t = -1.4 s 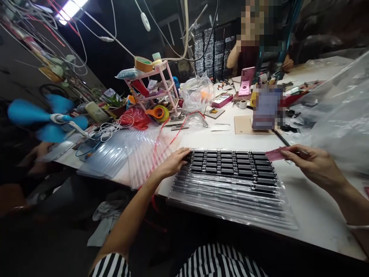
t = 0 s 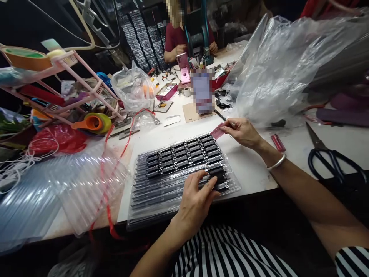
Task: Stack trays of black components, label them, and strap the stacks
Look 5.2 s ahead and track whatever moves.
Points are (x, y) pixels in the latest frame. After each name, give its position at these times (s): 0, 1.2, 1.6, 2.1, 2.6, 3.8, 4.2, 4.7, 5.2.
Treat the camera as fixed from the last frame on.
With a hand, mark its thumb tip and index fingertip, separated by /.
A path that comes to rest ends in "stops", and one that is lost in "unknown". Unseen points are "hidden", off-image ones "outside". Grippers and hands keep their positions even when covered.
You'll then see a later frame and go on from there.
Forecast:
bunch of black components: hidden hidden hidden (146, 173) (144, 173) (191, 171) (194, 169) stops
bunch of black components: hidden hidden hidden (144, 161) (144, 161) (144, 161) (145, 161) (142, 163) (190, 189)
left hand: (216, 190)/(218, 176) (215, 204)/(210, 178) (237, 219)/(212, 176) (145, 177)/(147, 164) (148, 176)/(146, 171) (189, 179)/(195, 170) (150, 167)/(149, 151) (149, 168)/(147, 158) (192, 197)/(194, 177)

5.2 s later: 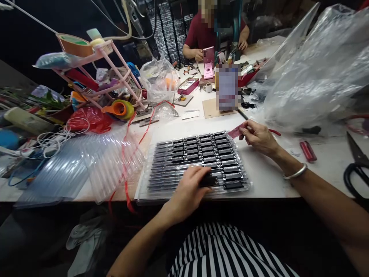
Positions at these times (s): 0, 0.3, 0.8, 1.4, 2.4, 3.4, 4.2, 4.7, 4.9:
bunch of black components: (178, 144) (178, 144) (178, 144) (178, 144) (177, 145) (185, 168) (187, 165) (193, 168) (193, 168)
bunch of black components: hidden hidden hidden (177, 157) (177, 157) (177, 157) (176, 157) (176, 157) (172, 165)
left hand: (208, 189)/(212, 169) (206, 188)/(209, 178) (203, 194)/(213, 192) (234, 215)/(211, 175) (176, 150)/(178, 142) (183, 172)/(186, 160) (182, 167)/(187, 162) (176, 159)/(180, 152) (167, 158)/(173, 154)

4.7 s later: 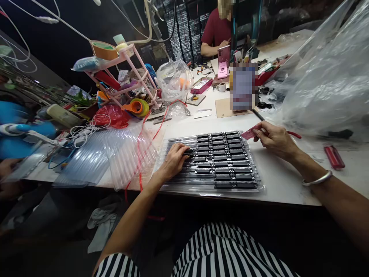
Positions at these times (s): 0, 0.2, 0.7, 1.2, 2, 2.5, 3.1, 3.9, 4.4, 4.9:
pink paper label: (250, 133) (250, 133) (249, 133) (248, 134) (249, 135) (251, 132) (251, 127) (252, 121) (261, 129) (260, 132)
bunch of black components: (188, 153) (184, 160) (191, 164) (196, 169) (200, 183) (205, 181) (205, 181) (205, 181) hidden hidden
left hand: (188, 155)/(192, 149) (180, 154)/(186, 150) (184, 161)/(187, 157) (200, 176)/(200, 170) (194, 182)/(196, 178) (208, 179)/(199, 155) (200, 172)/(194, 151) (208, 138)/(207, 131) (263, 146)/(260, 136) (268, 148)/(257, 144)
right hand: (252, 131)/(253, 134) (254, 130)/(254, 133) (253, 131)/(254, 134) (252, 132)/(253, 133) (253, 132)/(253, 134) (254, 130)/(255, 131) (257, 127)/(255, 128) (258, 123)/(258, 127) (265, 129)/(261, 128) (278, 118)/(275, 115)

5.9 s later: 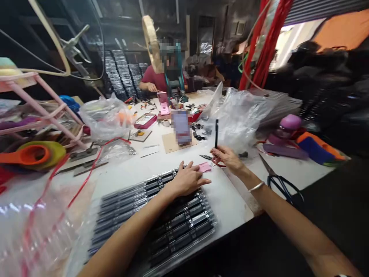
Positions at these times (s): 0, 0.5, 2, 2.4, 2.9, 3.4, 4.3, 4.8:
black pen: (216, 137) (222, 137) (220, 163) (221, 163) (221, 162) (222, 162) (222, 161) (228, 155)
left hand: (211, 181)/(202, 181) (210, 181)/(202, 178) (209, 185)/(205, 172) (210, 185)/(205, 172) (210, 185)/(205, 172) (210, 185)/(204, 173) stops
right hand: (211, 148)/(210, 153) (219, 150)/(214, 153) (204, 167)/(206, 170) (205, 167)/(207, 170) (205, 168)/(208, 170) (207, 165)/(210, 169) (207, 166)/(210, 169) (211, 160)/(215, 164)

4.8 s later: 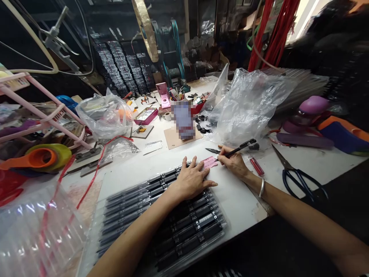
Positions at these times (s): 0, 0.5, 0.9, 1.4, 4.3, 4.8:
empty clear ribbed tray: (45, 235) (45, 235) (45, 235) (45, 235) (17, 276) outside
black pen: (236, 150) (219, 143) (210, 155) stops
left hand: (218, 184)/(210, 171) (219, 185)/(209, 172) (222, 186)/(213, 170) (168, 206)/(167, 183) outside outside
right hand: (218, 156)/(222, 160) (218, 152)/(224, 153) (212, 157)/(212, 156) (213, 158)/(214, 158) unknown

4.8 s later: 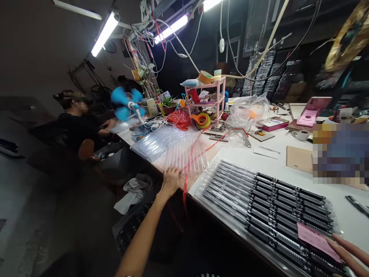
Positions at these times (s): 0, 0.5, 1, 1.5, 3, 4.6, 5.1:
pink paper label: hidden (300, 231) (311, 234) (312, 235) (312, 235) outside outside
clear tray of black components: (259, 208) (259, 208) (259, 208) (259, 208) (258, 211) (259, 224) outside
empty clear ribbed tray: (186, 154) (187, 131) (221, 145) (279, 182) (263, 203) (286, 238) outside
left hand: (179, 174)/(182, 174) (162, 148)/(158, 148) (187, 153)/(187, 153) (217, 162)/(214, 159) (213, 165)/(217, 163) (245, 178)/(238, 170) (294, 208)/(284, 191)

